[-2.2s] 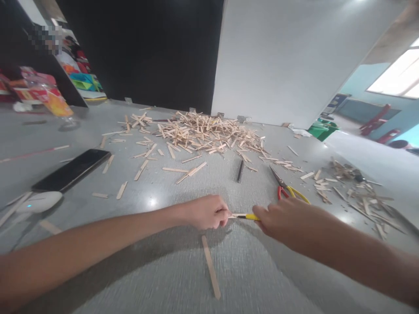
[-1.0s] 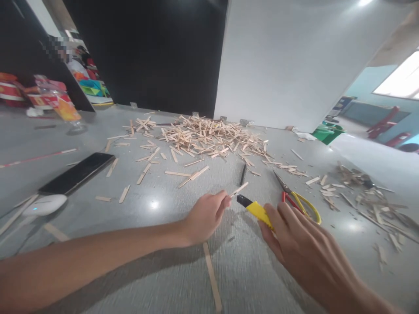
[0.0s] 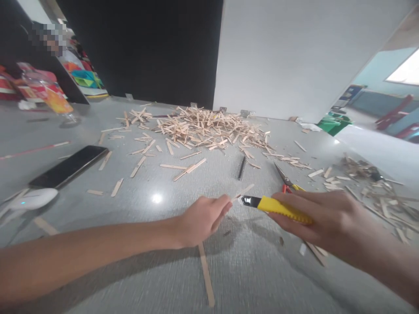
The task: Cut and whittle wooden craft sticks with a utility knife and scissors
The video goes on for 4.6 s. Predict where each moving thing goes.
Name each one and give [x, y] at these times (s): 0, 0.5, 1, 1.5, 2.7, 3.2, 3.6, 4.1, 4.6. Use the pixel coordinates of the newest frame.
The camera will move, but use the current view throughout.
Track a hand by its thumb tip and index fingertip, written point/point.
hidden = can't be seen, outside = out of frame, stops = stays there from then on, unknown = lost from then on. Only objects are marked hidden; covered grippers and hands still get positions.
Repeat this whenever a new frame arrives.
yellow and black utility knife: [276, 208] [276, 213] [274, 216] [267, 217] hidden hidden hidden [284, 229] [290, 218]
wooden craft stick: [241, 194] [242, 194] [242, 194] [242, 195] [244, 206] [242, 206] [232, 192] [235, 190] [226, 178]
metal knife blade: [240, 199] [240, 200] [239, 200] [238, 199] hidden hidden [246, 202] [245, 200] [237, 186]
left hand: [227, 207]/[222, 217] [228, 210]/[222, 221] [228, 207]/[224, 217] [232, 200]/[230, 205] [234, 208]/[225, 221] [231, 208]/[227, 221] [228, 197]/[223, 213] [228, 195]/[224, 210] [222, 185]/[222, 200]
right hand: [274, 223]/[271, 212] [277, 224]/[276, 214] [279, 224]/[278, 215] [272, 228]/[271, 228] unknown

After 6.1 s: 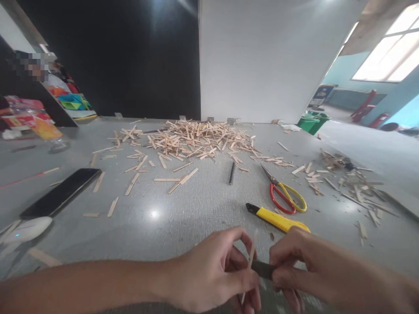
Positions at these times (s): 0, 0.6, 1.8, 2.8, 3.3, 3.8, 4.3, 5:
yellow and black utility knife: [278, 220] [278, 220] [247, 232] [236, 260] [235, 250] [233, 245] [231, 224] [227, 213]
wooden craft stick: [250, 264] [228, 200] [225, 192] stops
metal knife blade: [263, 270] [302, 237] [282, 165] [265, 191] [264, 194] [258, 198] [260, 189] [255, 190]
left hand: [278, 285]/[254, 263] [222, 205]/[227, 204] [241, 240]/[243, 233] [264, 266]/[241, 248] [262, 250]/[244, 243] [255, 266]/[256, 224] [241, 214]/[242, 220] [237, 221]/[239, 208]
right hand: [269, 275]/[280, 299] [280, 218]/[277, 220] [275, 170]/[275, 177] [260, 183]/[265, 196] [259, 185]/[268, 201] [254, 190]/[264, 205] [258, 181]/[268, 195] [254, 182]/[266, 195]

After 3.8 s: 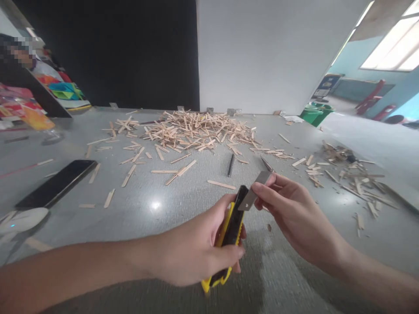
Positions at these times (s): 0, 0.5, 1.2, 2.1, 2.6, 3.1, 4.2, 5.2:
yellow and black utility knife: [227, 237] [227, 217] [223, 205] [241, 218] [237, 209] [230, 208] [242, 197] [237, 193]
metal knife blade: [255, 190] [258, 181] [253, 182] [270, 170] [250, 199] [254, 183] [254, 177] [246, 194]
left hand: [249, 258]/[253, 216] [238, 206]/[239, 212] [234, 213]/[236, 201] [255, 261]/[255, 223] [256, 244]/[258, 210] [245, 222]/[246, 200] [228, 211]/[224, 223] [244, 216]/[237, 210]
right hand: [251, 182]/[262, 198] [256, 173]/[266, 188] [252, 174]/[264, 187] [267, 162]/[277, 177] [246, 191]/[261, 206] [252, 177]/[261, 191] [253, 170]/[255, 179] [247, 185]/[255, 201]

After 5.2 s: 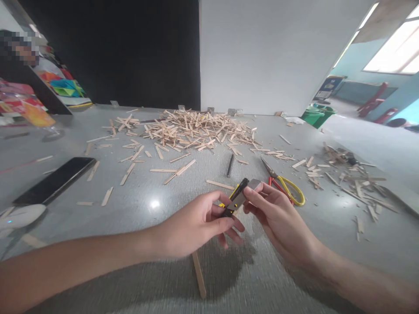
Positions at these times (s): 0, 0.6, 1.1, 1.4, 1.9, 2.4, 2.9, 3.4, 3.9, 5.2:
yellow and black utility knife: [236, 194] [236, 192] [233, 203] [245, 177] [245, 178] [244, 182] [244, 183] [244, 183] [235, 196] [236, 198]
metal knife blade: [244, 194] [240, 200] [219, 183] [216, 181] [217, 182] [216, 183] [216, 186] [217, 185] [217, 196] [222, 197]
left hand: [242, 217]/[235, 211] [240, 210]/[233, 218] [214, 185]/[213, 192] [210, 185]/[207, 186] [209, 184]/[206, 186] [206, 185]/[205, 188] [205, 188]/[204, 191] [206, 188]/[205, 190] [214, 196]/[214, 193] [208, 203]/[218, 197]
right hand: [245, 186]/[254, 202] [239, 193]/[247, 206] [243, 198]/[233, 197] [257, 177]/[249, 179] [257, 178]/[249, 179] [254, 182]/[248, 185] [254, 181]/[248, 183] [254, 181]/[248, 184] [242, 196]/[236, 192] [241, 208]/[235, 198]

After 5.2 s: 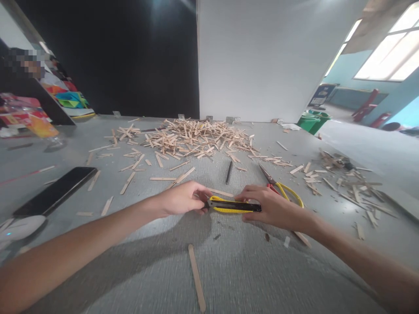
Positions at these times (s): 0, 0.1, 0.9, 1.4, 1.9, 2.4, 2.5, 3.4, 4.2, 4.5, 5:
yellow and black utility knife: [235, 206] [235, 207] [234, 208] [237, 209] [240, 210] [240, 213] [239, 213] [231, 202] [235, 212] [242, 205] [245, 218]
metal knife blade: [221, 205] [221, 206] hidden hidden hidden hidden hidden hidden [262, 183] [255, 165] [219, 178]
left hand: [208, 211]/[218, 205] [208, 211]/[216, 202] [219, 215]/[220, 208] [223, 228]/[233, 221] [232, 224]/[227, 228] [231, 219]/[227, 229] [230, 217]/[229, 228] [237, 227]/[229, 225] [238, 217]/[230, 237] [227, 206]/[224, 235] [212, 177]/[216, 187]
right hand: [241, 216]/[235, 205] [241, 214]/[234, 208] [241, 212]/[230, 206] [246, 208]/[236, 186] [248, 212]/[238, 186] [250, 212]/[239, 186] [250, 214]/[239, 187] [245, 198]/[253, 160] [231, 224]/[215, 208] [251, 194]/[233, 191] [237, 205]/[232, 222]

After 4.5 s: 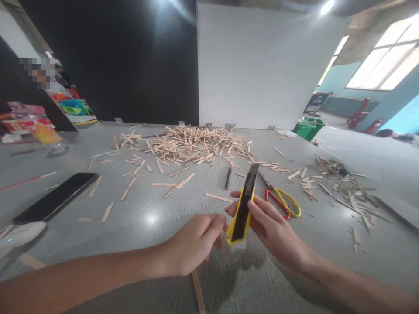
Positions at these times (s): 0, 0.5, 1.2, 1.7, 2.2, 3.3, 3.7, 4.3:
yellow and black utility knife: [242, 210] [244, 223] [241, 226] [240, 227] [241, 227] [246, 224] [244, 223] [251, 211]
metal knife blade: [253, 171] [220, 184] [215, 194] [214, 196] [215, 196] [219, 199] [218, 197] [219, 191]
left hand: [227, 211]/[225, 240] [213, 183]/[216, 192] [214, 185]/[210, 193] [215, 187]/[211, 193] [216, 188]/[212, 194] [220, 190]/[215, 197] [218, 188]/[213, 196] [199, 176]/[204, 181]
right hand: [250, 199]/[233, 197] [237, 209]/[232, 227] [231, 214]/[235, 232] [229, 214]/[234, 233] [230, 214]/[232, 232] [233, 222]/[250, 239] [232, 218]/[249, 236] [239, 206]/[263, 226]

